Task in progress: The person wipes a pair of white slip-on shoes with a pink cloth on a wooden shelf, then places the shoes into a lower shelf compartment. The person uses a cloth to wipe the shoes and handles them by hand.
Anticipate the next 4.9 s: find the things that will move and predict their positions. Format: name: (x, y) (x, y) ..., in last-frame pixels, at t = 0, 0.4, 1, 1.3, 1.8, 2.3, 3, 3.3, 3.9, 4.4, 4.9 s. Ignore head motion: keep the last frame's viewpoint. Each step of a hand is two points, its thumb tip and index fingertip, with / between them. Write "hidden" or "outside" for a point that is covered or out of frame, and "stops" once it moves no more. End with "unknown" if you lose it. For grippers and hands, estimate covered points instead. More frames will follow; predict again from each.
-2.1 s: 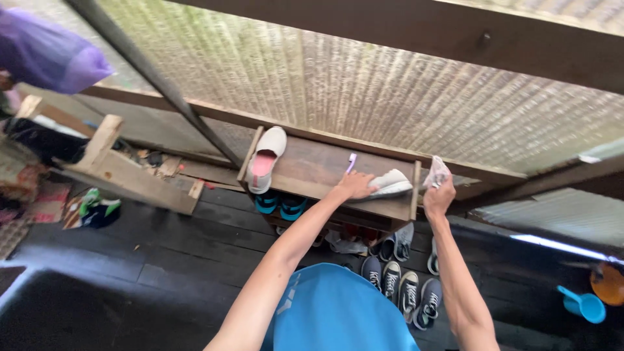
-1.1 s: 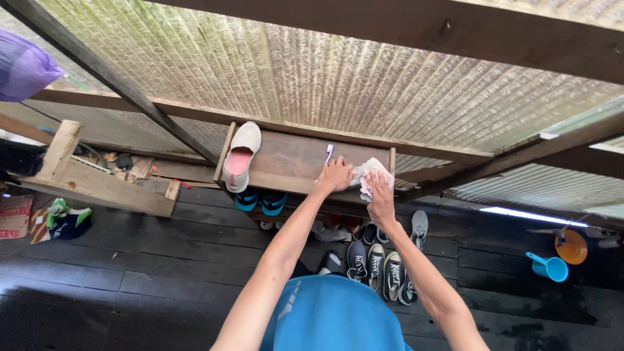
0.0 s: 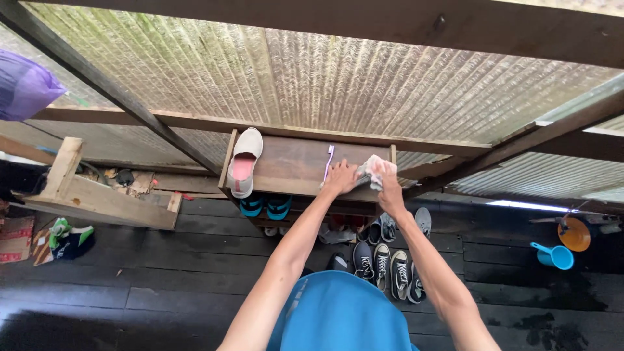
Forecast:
white slip-on shoe with pink insole: (361, 175) (366, 171) (356, 178) (356, 174) (352, 168) (351, 167) (351, 167) (350, 166) (351, 167) stops
pink cloth: (377, 171) (373, 188) (372, 171) (365, 183) (386, 159) (363, 171) (370, 185) (358, 178) (357, 207) (362, 180) (355, 212)
right hand: (384, 190)/(377, 163) (381, 202)/(365, 181) (380, 188)/(369, 164) (375, 192)/(363, 178) (385, 167)/(385, 156) (372, 180)/(359, 164) (381, 189)/(365, 173) (373, 188)/(356, 167) (372, 210)/(353, 198) (376, 189)/(357, 168) (369, 219)/(348, 206)

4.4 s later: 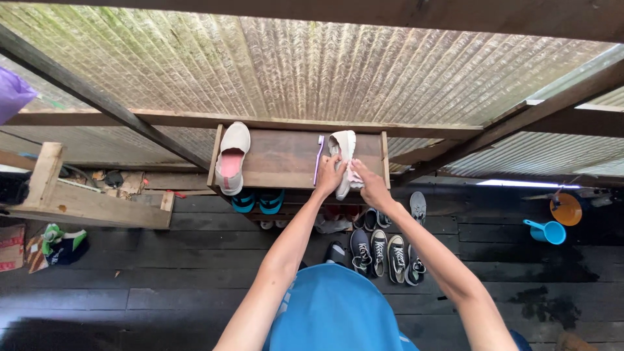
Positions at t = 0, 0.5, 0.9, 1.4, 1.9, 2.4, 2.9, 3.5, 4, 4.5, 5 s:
white slip-on shoe with pink insole: (343, 163) (346, 165) (345, 166) (345, 167) (344, 166) (343, 167) (344, 168) (340, 167) (346, 166) (346, 168) (361, 154)
pink cloth: (355, 175) (350, 209) (368, 139) (353, 151) (368, 147) (352, 155) (364, 158) (345, 155) (368, 178) (394, 150) (383, 140)
left hand: (346, 164)/(342, 162) (348, 164)/(342, 164) (346, 163)/(342, 164) (348, 164)/(342, 150) (344, 163)/(340, 150) (342, 162)/(339, 151) (342, 164)/(338, 151) (338, 171)/(331, 167) (341, 166)/(335, 157) (351, 163)/(343, 149) (372, 157)/(359, 141)
right hand: (369, 185)/(349, 165) (364, 215)/(342, 203) (380, 149)/(366, 131) (366, 162)/(349, 142) (375, 155)/(363, 148) (363, 165)/(347, 149) (370, 161)/(360, 155) (356, 161)/(342, 152) (379, 180)/(366, 175) (397, 149)/(392, 145) (387, 145)/(379, 131)

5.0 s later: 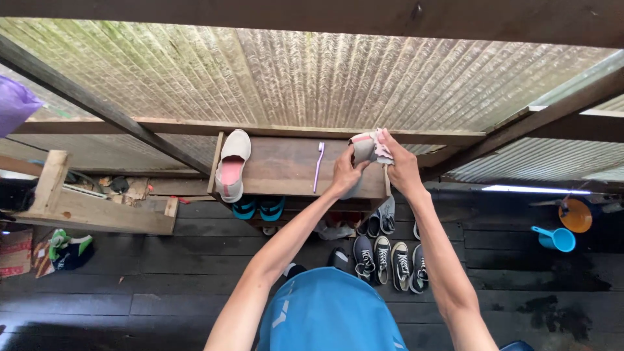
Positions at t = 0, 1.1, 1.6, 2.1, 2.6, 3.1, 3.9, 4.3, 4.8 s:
white slip-on shoe with pink insole: (361, 161) (352, 162) (322, 174) (291, 167) (279, 169) (283, 164) (272, 167) (273, 166) (277, 184)
pink cloth: (382, 147) (416, 157) (368, 164) (371, 159) (379, 158) stops
left hand: (372, 164)/(359, 148) (367, 177)/(361, 157) (327, 174)/(321, 163) (296, 196)/(291, 184) (274, 198)/(267, 188) (250, 184)/(233, 178) (265, 198)/(265, 184) (272, 199)/(270, 185) (282, 220)/(274, 211)
right hand: (386, 152)/(378, 139) (427, 150)/(422, 151) (374, 160)/(377, 151) (379, 153)/(385, 140) (337, 162)/(333, 152) (274, 202)/(280, 182) (277, 209)/(276, 181) (282, 207)/(283, 184) (295, 223)/(293, 205)

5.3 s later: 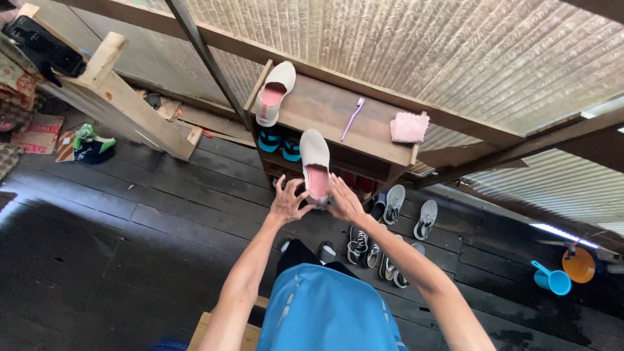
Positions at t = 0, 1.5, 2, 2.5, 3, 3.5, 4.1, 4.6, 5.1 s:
white slip-on shoe with pink insole: (316, 168) (326, 192) (323, 194) (325, 192) (324, 192) (322, 183) (319, 164) stops
left hand: (316, 205)/(310, 191) (323, 209)/(319, 195) (321, 203)/(318, 188) (324, 201)/(322, 183) (321, 198)/(322, 180) (320, 195)/(319, 175) (312, 188)/(316, 168) (294, 162)/(300, 146) (267, 126)/(253, 111)
right hand: (323, 206)/(325, 182) (326, 213)/(333, 196) (323, 209)/(330, 193) (325, 204)/(333, 185) (326, 200)/(331, 183) (326, 194)/(330, 179) (329, 192)/(327, 172) (326, 180)/(324, 161) (314, 158)/(312, 141)

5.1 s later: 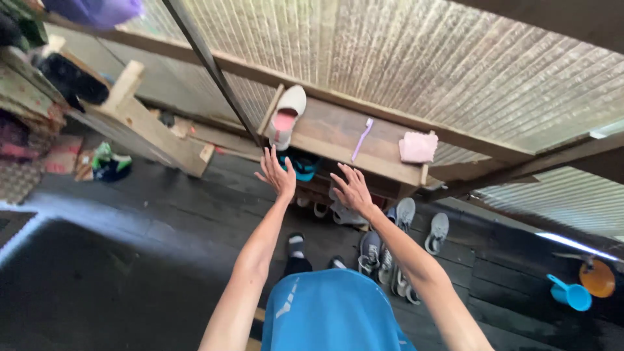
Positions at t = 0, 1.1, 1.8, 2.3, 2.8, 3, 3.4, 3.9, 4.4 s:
white slip-on shoe with pink insole: (287, 116) (316, 141) (329, 150) (334, 155) (340, 172) (340, 176) (337, 212) (337, 230) (335, 219)
left hand: (286, 159)/(274, 145) (317, 166)/(310, 155) (327, 174)/(323, 164) (334, 184)/(329, 174) (344, 206)/(336, 196) (346, 213)/(338, 203) (343, 250)/(334, 241) (342, 262)/(334, 252) (337, 242)/(332, 234)
right hand: (332, 188)/(330, 173) (325, 170)/(324, 150) (336, 176)/(340, 167) (341, 186)/(347, 176) (350, 205)/(354, 192) (352, 211)/(356, 200) (348, 248)/(353, 238) (348, 259)/(353, 251) (342, 241)/(346, 233)

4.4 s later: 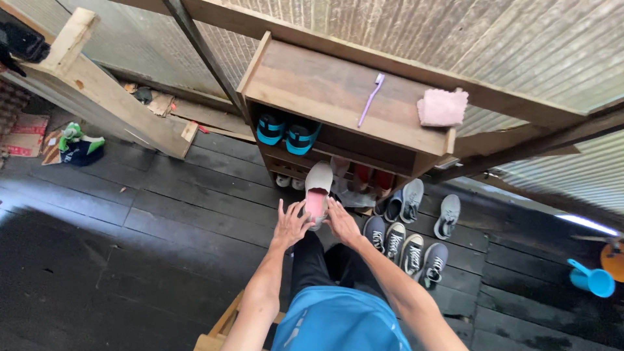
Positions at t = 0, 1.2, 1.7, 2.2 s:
white slip-on shoe with pink insole: (339, 171) (339, 171) (339, 184) (338, 187)
white slip-on shoe with pink insole: (316, 195) (323, 184) (316, 178) (317, 178)
left hand: (316, 223)/(310, 213) (320, 192)/(316, 182) (318, 190)/(303, 174) (318, 190)/(304, 175)
right hand: (321, 221)/(327, 212) (331, 196)/(336, 188) (338, 195)/(342, 196) (341, 195)/(343, 194)

